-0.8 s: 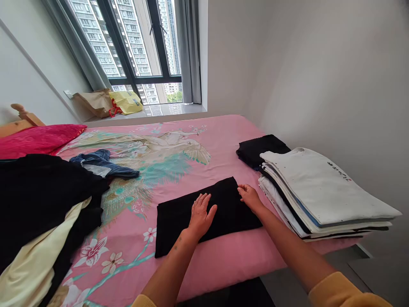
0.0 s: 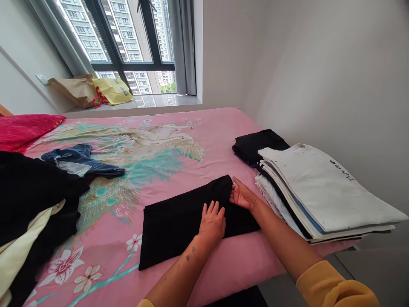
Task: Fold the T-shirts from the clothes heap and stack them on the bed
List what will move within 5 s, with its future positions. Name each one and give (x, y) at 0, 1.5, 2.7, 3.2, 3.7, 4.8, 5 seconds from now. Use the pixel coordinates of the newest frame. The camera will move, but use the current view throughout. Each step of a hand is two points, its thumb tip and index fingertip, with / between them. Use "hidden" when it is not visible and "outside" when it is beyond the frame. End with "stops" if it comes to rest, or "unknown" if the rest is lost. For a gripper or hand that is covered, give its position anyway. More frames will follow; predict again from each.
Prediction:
black T-shirt: (195, 218) (199, 219) (200, 219) (182, 236) (196, 232) (200, 228) (199, 230)
left hand: (225, 218)/(226, 208) (175, 208)/(174, 197) (145, 238)/(146, 223) (114, 250)/(131, 233) (163, 229)/(166, 215) (167, 217)/(175, 208) (164, 217)/(172, 212)
right hand: (232, 177)/(227, 186) (214, 195)/(215, 186) (159, 231)/(155, 219) (123, 255)/(125, 236) (203, 285)/(191, 267) (187, 260)/(191, 257) (180, 266)/(188, 271)

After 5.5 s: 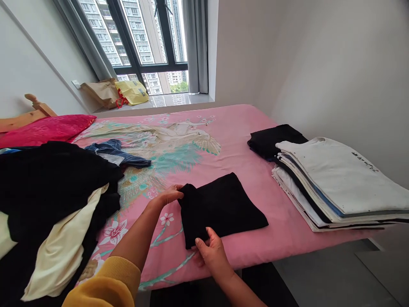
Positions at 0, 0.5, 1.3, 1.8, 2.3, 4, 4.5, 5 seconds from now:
left hand: (180, 198)/(185, 197) (187, 197)/(188, 199) (192, 197)/(190, 199) (188, 194)/(189, 190) (196, 216)/(194, 198) (192, 198)/(196, 196) (198, 197)/(201, 190) (204, 207)/(198, 191)
right hand: (195, 237)/(201, 228) (200, 232)/(206, 227) (187, 251)/(191, 251) (188, 244)/(187, 256) (188, 257)/(187, 256) (216, 279)/(212, 286) (216, 279)/(214, 286) (215, 287)/(212, 292)

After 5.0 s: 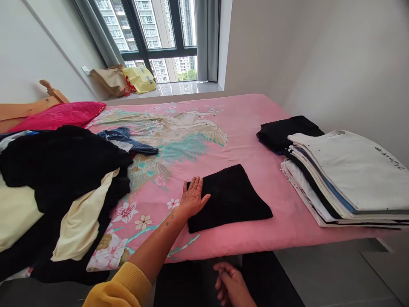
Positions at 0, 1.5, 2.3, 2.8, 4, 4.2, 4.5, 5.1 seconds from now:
black T-shirt: (226, 199) (226, 198) (216, 201) (224, 197) (223, 195) (232, 192) stops
left hand: (209, 194)/(203, 179) (196, 219)/(192, 214) (197, 224)/(188, 212) (198, 223)/(201, 211) (210, 220)/(212, 203) (242, 212)/(245, 195) (250, 214)/(252, 201) (214, 182)/(213, 174)
right hand: (217, 265)/(214, 268) (182, 196)/(190, 182) (221, 177)/(219, 175) (209, 211)/(207, 208) (204, 173)/(206, 170) (231, 167)/(232, 165) (248, 171)/(247, 166) (244, 183)/(239, 177)

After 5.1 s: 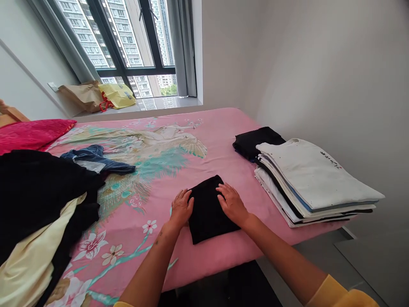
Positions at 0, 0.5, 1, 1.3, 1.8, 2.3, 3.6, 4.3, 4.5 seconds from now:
black T-shirt: (211, 210) (215, 208) (213, 208) (213, 210) (208, 215) (213, 216) (197, 231) (197, 231) (197, 225)
left hand: (193, 199)/(192, 191) (186, 194)/(191, 192) (187, 191)/(184, 197) (188, 216)/(189, 221) (196, 236)/(197, 233) (196, 233)/(194, 223) (172, 286)/(173, 269) (200, 250)/(205, 237) (212, 226)/(212, 214)
right hand: (220, 197)/(216, 191) (203, 255)/(194, 237) (191, 248)/(192, 227) (190, 247)/(192, 229) (195, 201)/(181, 193) (199, 192)/(191, 191) (236, 252)/(231, 241) (226, 256)/(223, 245) (224, 245)/(226, 245)

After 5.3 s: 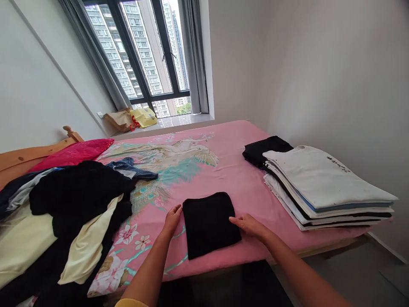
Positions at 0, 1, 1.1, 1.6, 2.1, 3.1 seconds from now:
right hand: (229, 219)/(240, 227) (225, 197)/(225, 199) (224, 197)/(225, 200) (244, 209)/(241, 208) (242, 239)/(237, 233) (250, 228)/(246, 224)

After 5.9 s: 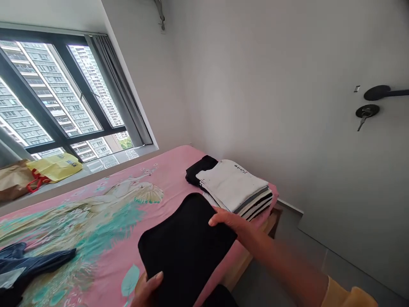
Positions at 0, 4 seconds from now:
right hand: (213, 224)/(202, 213) outside

